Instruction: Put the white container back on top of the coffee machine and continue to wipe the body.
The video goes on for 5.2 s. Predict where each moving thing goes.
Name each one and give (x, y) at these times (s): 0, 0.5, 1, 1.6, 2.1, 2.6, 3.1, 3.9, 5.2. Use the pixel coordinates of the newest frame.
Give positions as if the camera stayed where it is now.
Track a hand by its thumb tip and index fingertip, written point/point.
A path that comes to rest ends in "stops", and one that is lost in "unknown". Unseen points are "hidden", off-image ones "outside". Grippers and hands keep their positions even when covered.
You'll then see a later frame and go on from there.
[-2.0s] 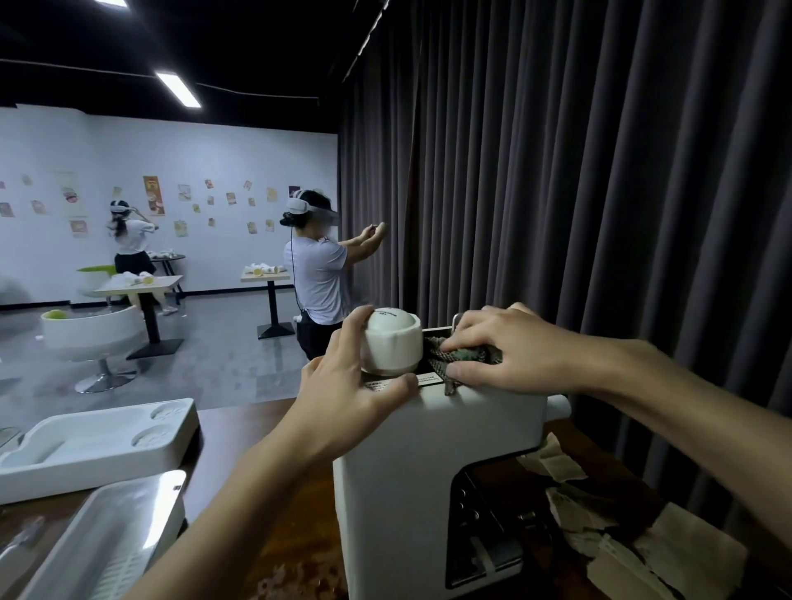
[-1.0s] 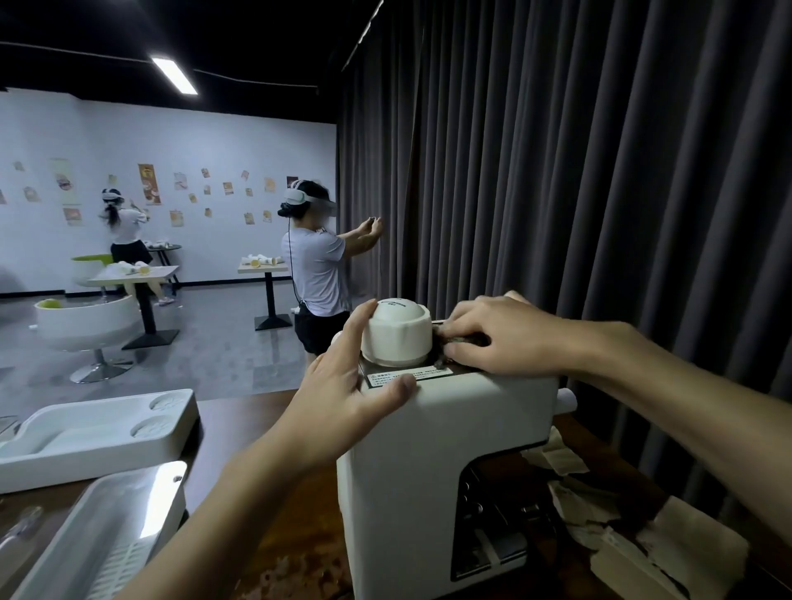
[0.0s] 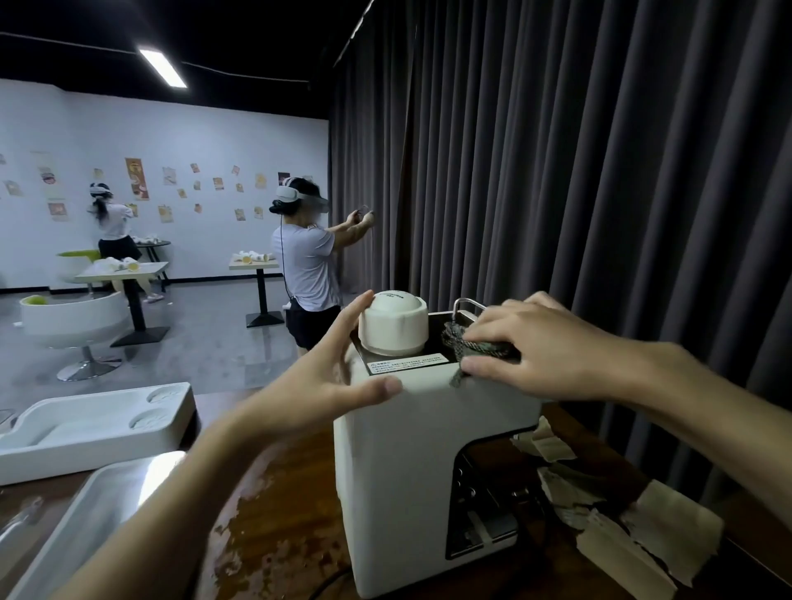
white coffee machine: (427, 445) (417, 451) (423, 462) (427, 484) (413, 499) (402, 489) (406, 472) (406, 471) (435, 483)
green cleaning cloth: (473, 346) (410, 373) (450, 374) (448, 397) (455, 375) (357, 353) (368, 335) (376, 336) (455, 394)
left hand: (401, 391)/(378, 288) (378, 420)/(386, 301) (398, 414)/(386, 303) (434, 435)/(396, 310) (410, 360)/(397, 304) (354, 321)/(352, 289) (366, 315)/(390, 313) (382, 339)/(401, 326) (442, 418)/(452, 387)
right hand: (457, 357)/(451, 335) (413, 379)/(388, 355) (435, 396)/(422, 358) (447, 401)/(422, 396) (440, 384)/(457, 332) (395, 378)/(412, 324) (428, 382)/(444, 311) (426, 382)/(444, 309) (483, 364)/(462, 312)

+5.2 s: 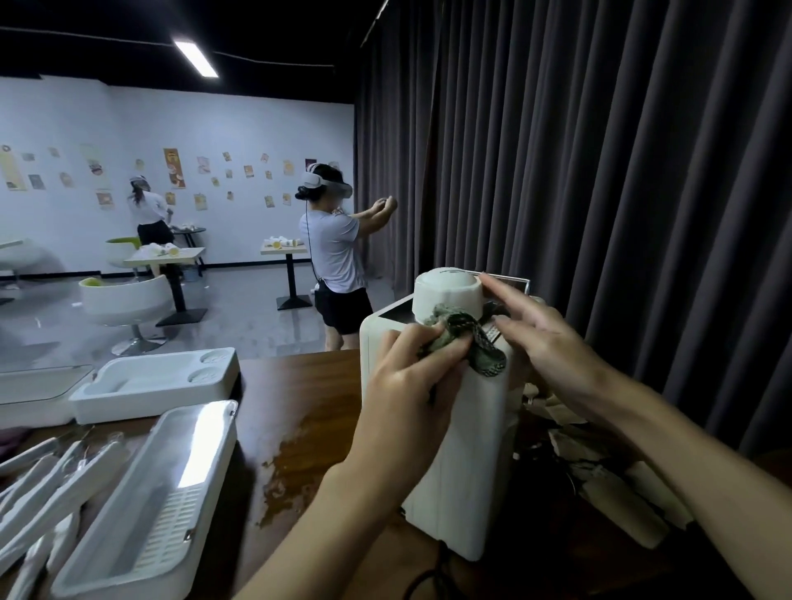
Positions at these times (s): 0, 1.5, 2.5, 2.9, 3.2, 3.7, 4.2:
white coffee machine: (448, 414) (436, 402) (425, 394) (427, 397) (415, 399) (408, 408) (408, 408)
green cleaning cloth: (465, 340) (357, 321) (356, 315) (357, 326) (335, 316) (367, 307) (424, 336)
left hand: (454, 360)/(463, 334) (361, 353)/(354, 305) (425, 326)/(353, 297) (393, 339)/(353, 296) (344, 334)/(330, 293) (370, 311)/(376, 266) (438, 321)/(407, 291)
right hand: (492, 319)/(475, 275) (484, 366)/(518, 313) (472, 350)/(486, 299) (449, 370)/(487, 308) (411, 373)/(484, 320) (437, 342)/(455, 258) (427, 339)/(438, 303)

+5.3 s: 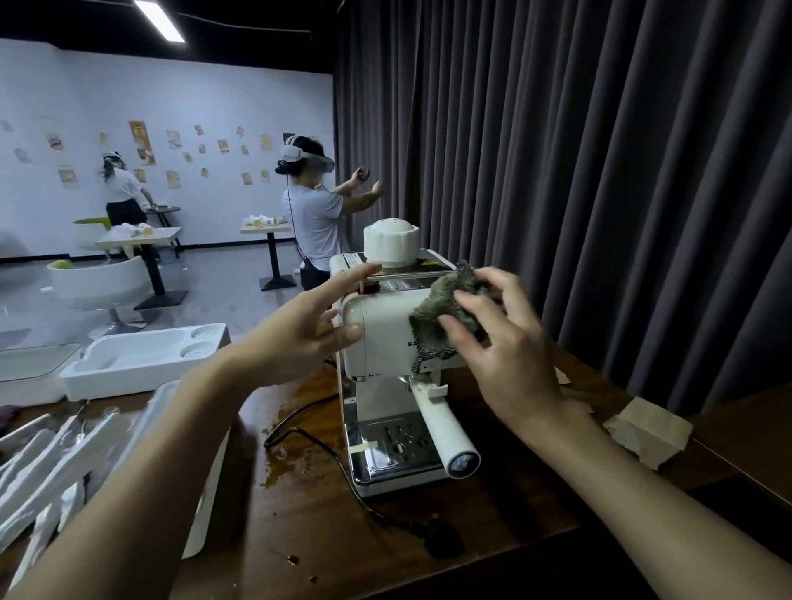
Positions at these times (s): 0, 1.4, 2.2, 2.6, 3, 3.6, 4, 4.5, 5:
green cleaning cloth: (445, 315) (441, 333) (458, 336) (467, 328) (403, 315) (381, 316) (501, 310) (484, 321) (486, 323)
left hand: (369, 328)/(386, 262) (381, 316)/(391, 273) (379, 310)/(393, 271) (383, 318)/(393, 271) (384, 324)/(388, 274) (370, 317)/(394, 276) (400, 331)/(393, 266) (389, 329)/(374, 270) (399, 325)/(378, 267)
right hand: (450, 313)/(460, 294) (435, 334)/(452, 322) (452, 343)/(467, 328) (466, 338)/(470, 318) (397, 334)/(399, 292) (384, 338)/(367, 298) (490, 326)/(484, 290) (468, 322)/(464, 283) (472, 317)/(467, 278)

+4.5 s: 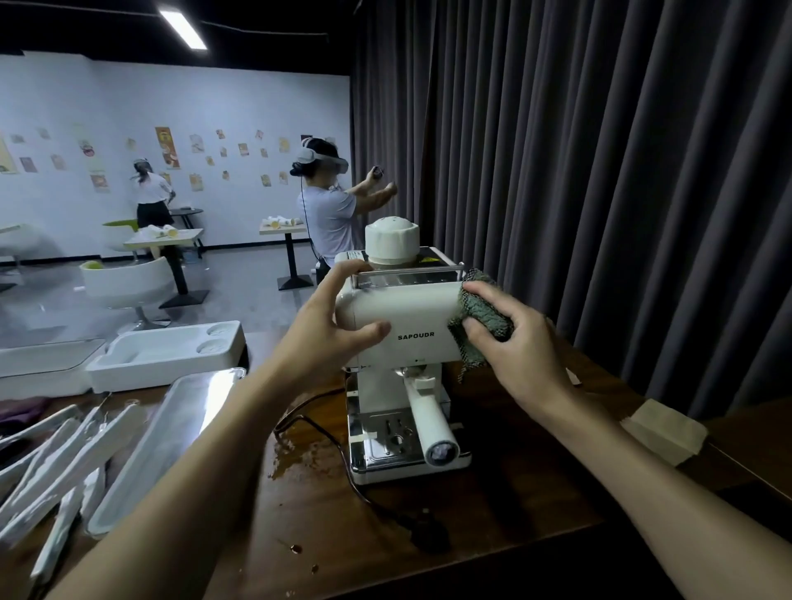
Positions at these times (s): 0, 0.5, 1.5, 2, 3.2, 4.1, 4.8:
green cleaning cloth: (483, 319) (485, 321) (448, 440) (432, 459) (621, 455) (553, 426) hidden
left hand: (389, 326)/(374, 268) (398, 323)/(378, 265) (369, 466)/(359, 443) (366, 467)/(358, 441) (596, 440)/(569, 423) (522, 411)/(526, 401) (575, 438)/(573, 432)
right hand: (467, 320)/(463, 281) (471, 315)/(467, 276) (420, 439)/(444, 425) (424, 455)/(417, 437) (618, 433)/(607, 415) (562, 397)/(555, 393) (614, 436)/(595, 429)

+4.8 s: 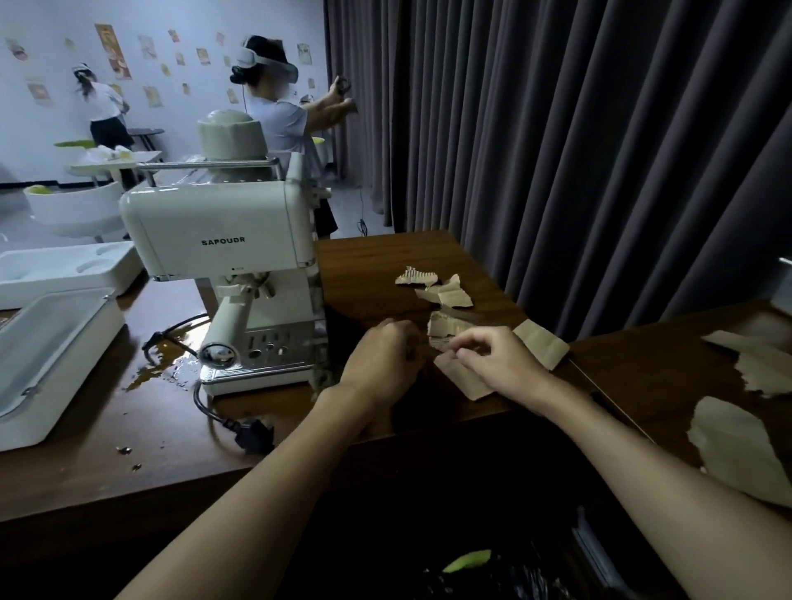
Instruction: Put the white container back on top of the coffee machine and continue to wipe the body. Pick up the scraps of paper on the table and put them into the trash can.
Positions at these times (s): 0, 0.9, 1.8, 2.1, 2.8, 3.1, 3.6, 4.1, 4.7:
trash can with black liner: (495, 576) outside outside outside (499, 546) (482, 534) (485, 536) (487, 534) (504, 531)
left hand: (417, 352)/(420, 346) (446, 592)/(431, 557) (467, 558)/(445, 496) (528, 552)/(525, 462) (439, 439)/(446, 420) (414, 438)/(420, 416) (412, 438)/(414, 403) (405, 439)/(412, 406) (434, 430)/(439, 392)
right hand: (457, 350)/(443, 344) (530, 566)/(523, 539) (609, 530)/(590, 526) (588, 509)/(559, 503) (502, 379)/(482, 376) (482, 380)/(458, 377) (459, 384)/(465, 381) (479, 369)/(482, 332) (530, 380)/(514, 356)

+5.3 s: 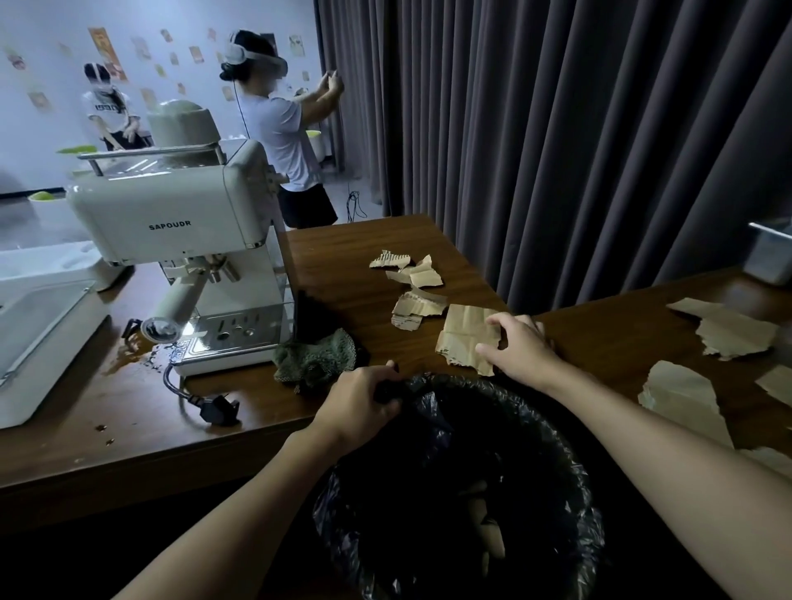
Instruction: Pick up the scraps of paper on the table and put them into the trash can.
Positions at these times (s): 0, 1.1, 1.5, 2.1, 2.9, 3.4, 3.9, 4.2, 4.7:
trash can with black liner: (460, 492) (461, 494) (465, 490) (467, 490) (479, 480) stops
large folded brown paper scrap: (470, 336) (468, 496) stops
torn brown paper scrap: (421, 303) (421, 303) (415, 304) (430, 309) (432, 333) (448, 342) (486, 544) stops
small corrugated-edged paper scrap: (406, 320) (406, 320) (406, 320) (411, 316) (414, 315) (424, 313) (424, 313) (424, 313) (431, 334)
left hand: (392, 400)/(398, 374) (393, 401)/(396, 380) (393, 402)/(397, 384) (401, 396)/(398, 384) stops
right hand: (477, 343)/(485, 322) (483, 344)/(468, 334) (435, 340)/(426, 303) (439, 337)/(437, 311) (437, 310)/(441, 331) (445, 335)/(443, 314) (456, 329)/(449, 324) (442, 341)/(427, 312) (429, 334)/(439, 343)

